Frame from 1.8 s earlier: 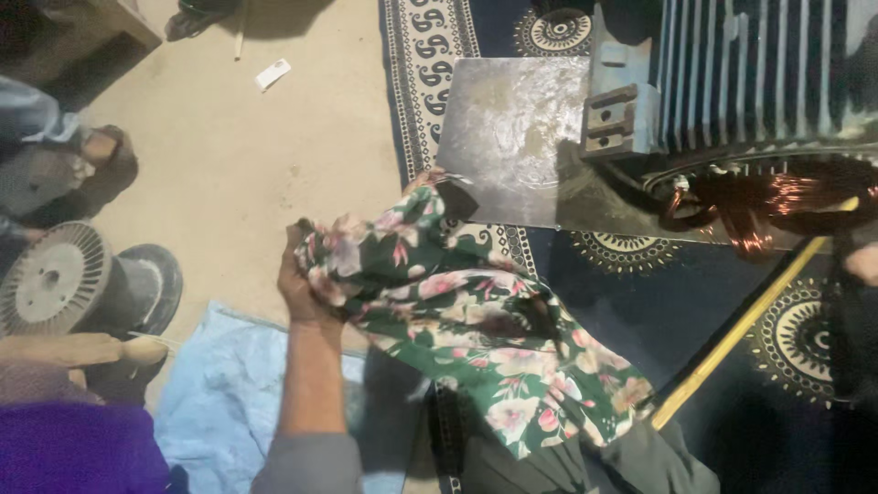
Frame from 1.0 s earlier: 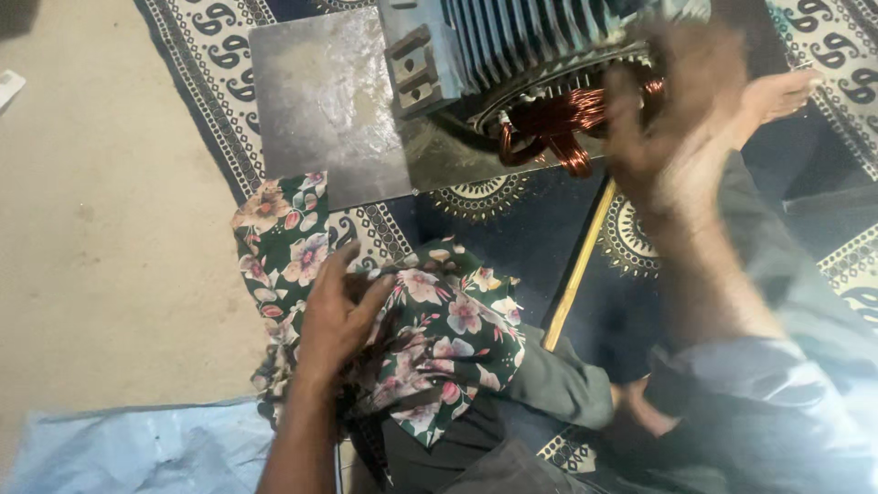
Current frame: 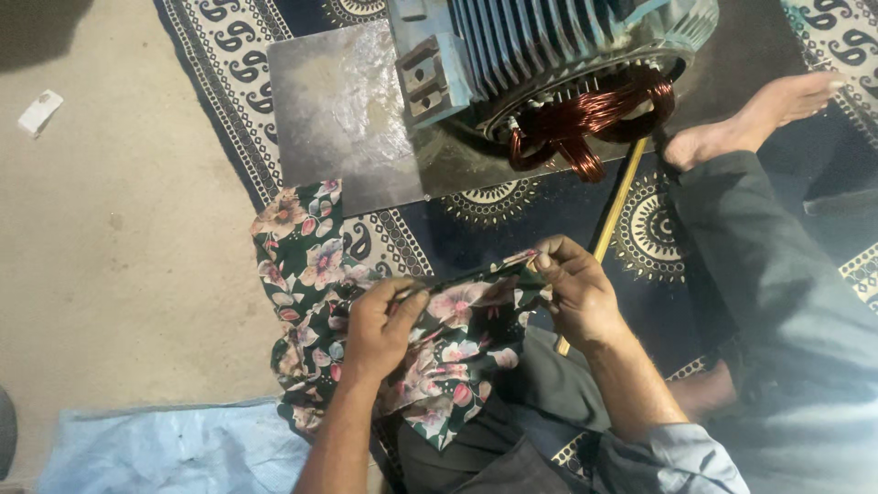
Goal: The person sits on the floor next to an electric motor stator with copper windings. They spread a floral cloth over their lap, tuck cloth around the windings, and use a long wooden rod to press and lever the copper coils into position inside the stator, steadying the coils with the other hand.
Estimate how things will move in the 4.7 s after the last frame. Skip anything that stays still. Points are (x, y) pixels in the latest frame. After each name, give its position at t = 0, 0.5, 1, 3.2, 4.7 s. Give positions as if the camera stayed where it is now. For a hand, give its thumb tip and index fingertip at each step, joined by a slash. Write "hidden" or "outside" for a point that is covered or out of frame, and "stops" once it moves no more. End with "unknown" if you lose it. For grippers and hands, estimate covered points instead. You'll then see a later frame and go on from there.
green floral cloth: (391, 329) (362, 310) (357, 292) (395, 293) (400, 261)
left hand: (425, 294)/(423, 285) (366, 347)/(360, 337) (340, 320)/(326, 295) (254, 236)/(232, 216) (482, 231)/(467, 207)
right hand: (546, 252)/(537, 255) (532, 283)/(531, 262) (479, 354)/(466, 344) (560, 321)/(556, 306) (547, 193)/(555, 154)

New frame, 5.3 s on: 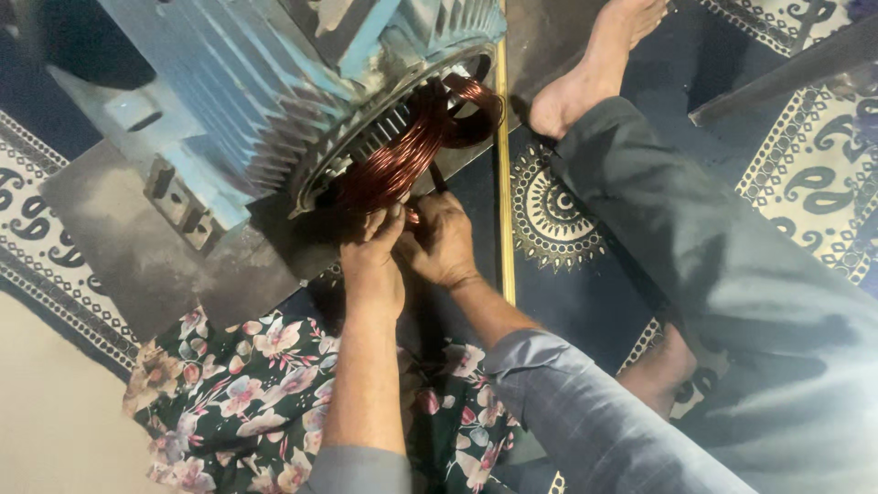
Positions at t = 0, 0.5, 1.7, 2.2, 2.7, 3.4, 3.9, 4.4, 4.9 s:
left hand: (402, 212)/(394, 195) (406, 230)/(390, 203) (416, 219)/(402, 200) (405, 205)/(391, 192) (414, 212)/(399, 199) (417, 215)/(395, 189) (427, 254)/(410, 243) (448, 282)/(428, 265) (454, 274)/(434, 259)
right hand: (401, 236)/(410, 216) (382, 233)/(387, 208) (418, 229)/(402, 197) (412, 214)/(407, 199) (408, 221)/(398, 196) (408, 226)/(407, 195) (446, 316)/(451, 265) (461, 343)/(460, 312) (458, 337)/(462, 309)

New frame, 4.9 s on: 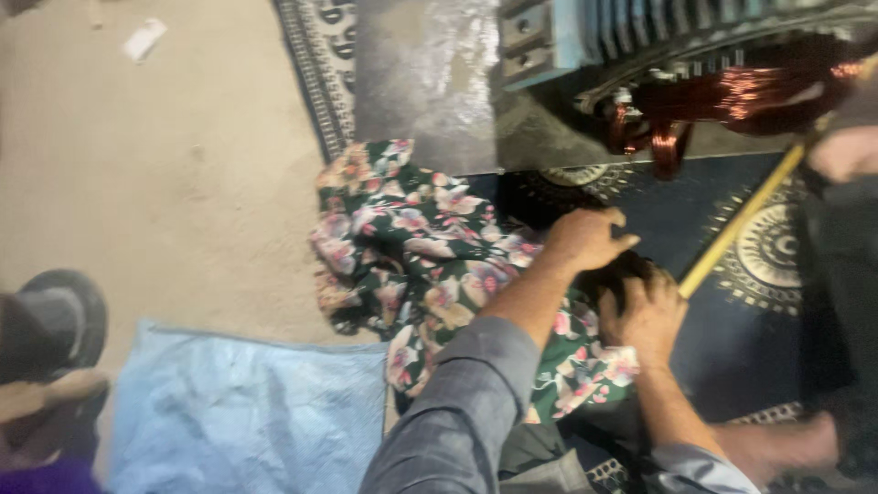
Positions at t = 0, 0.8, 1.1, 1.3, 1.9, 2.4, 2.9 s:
right hand: (605, 293)/(624, 273) (613, 298)/(631, 277) (616, 300)/(630, 282) (623, 298)/(632, 288) outside outside (876, 127)/outside

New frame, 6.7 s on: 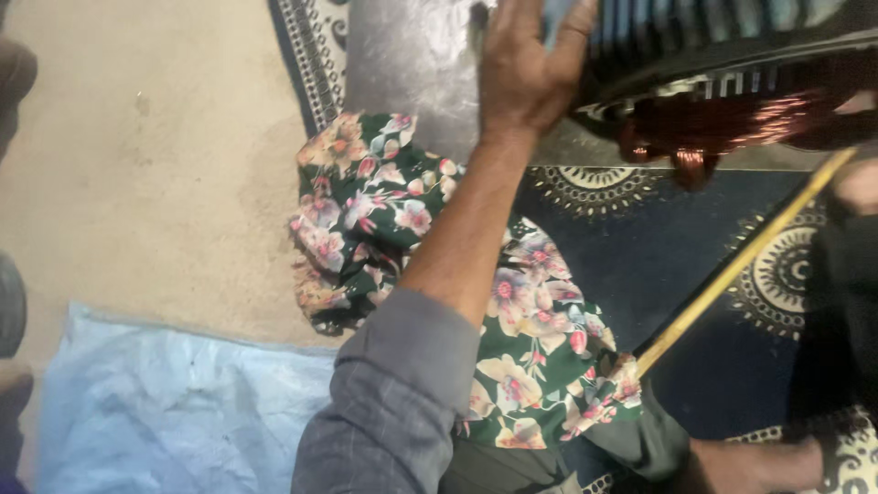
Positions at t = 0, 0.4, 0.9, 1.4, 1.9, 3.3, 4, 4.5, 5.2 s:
blue motor stator with copper windings: (700, 48) (681, 28) (657, 2) (662, 17) (649, 21) stops

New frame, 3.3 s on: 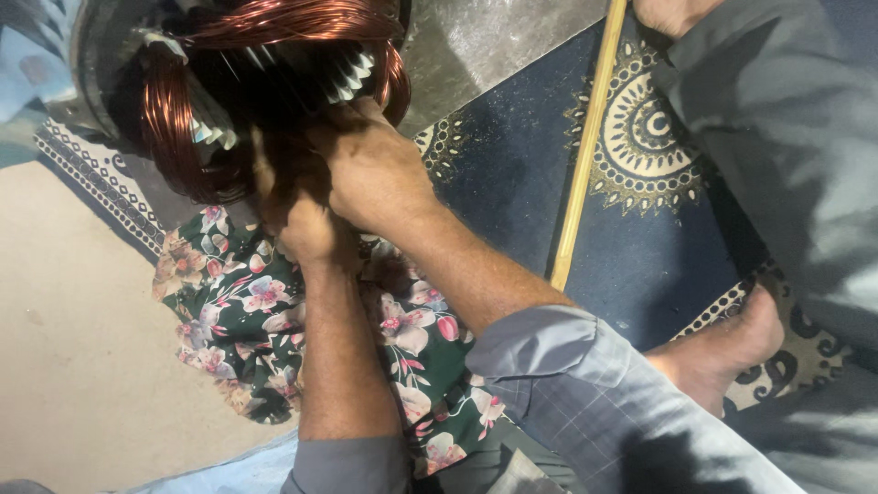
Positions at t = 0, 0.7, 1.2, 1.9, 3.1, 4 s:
left hand: (298, 168)/(267, 122) (306, 155)/(305, 132) (304, 160)/(283, 120) (308, 161)/(290, 126) (341, 158)/(308, 137) (332, 162)/(319, 135)
right hand: (332, 171)/(311, 131) (345, 170)/(326, 136) (343, 159)/(337, 146) (350, 166)/(338, 150) (350, 163)/(343, 147) (376, 261)/(364, 226)

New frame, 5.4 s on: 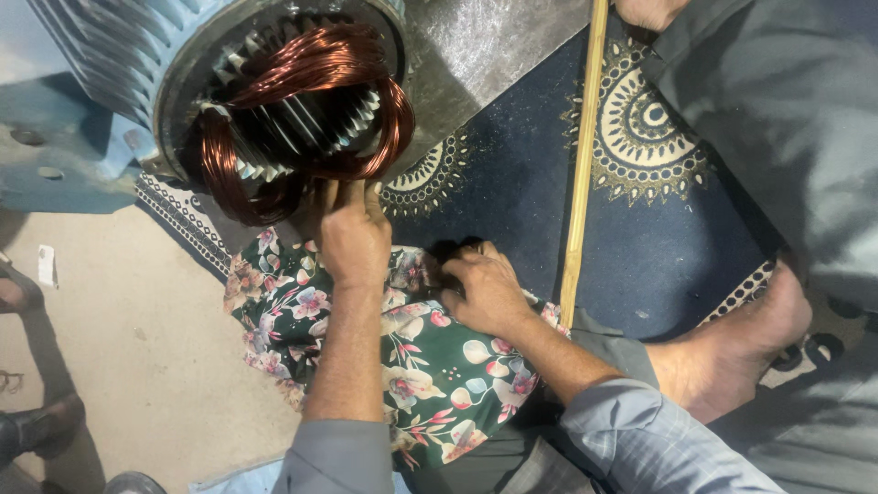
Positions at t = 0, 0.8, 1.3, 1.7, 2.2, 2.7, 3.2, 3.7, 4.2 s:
left hand: (373, 186)/(359, 167) (378, 187)/(361, 171) (379, 191)/(363, 180) (383, 197)/(354, 168) (350, 164)/(279, 165) (344, 146)/(306, 144) (340, 148)/(296, 136) (345, 161)/(311, 142) (360, 173)/(300, 167)

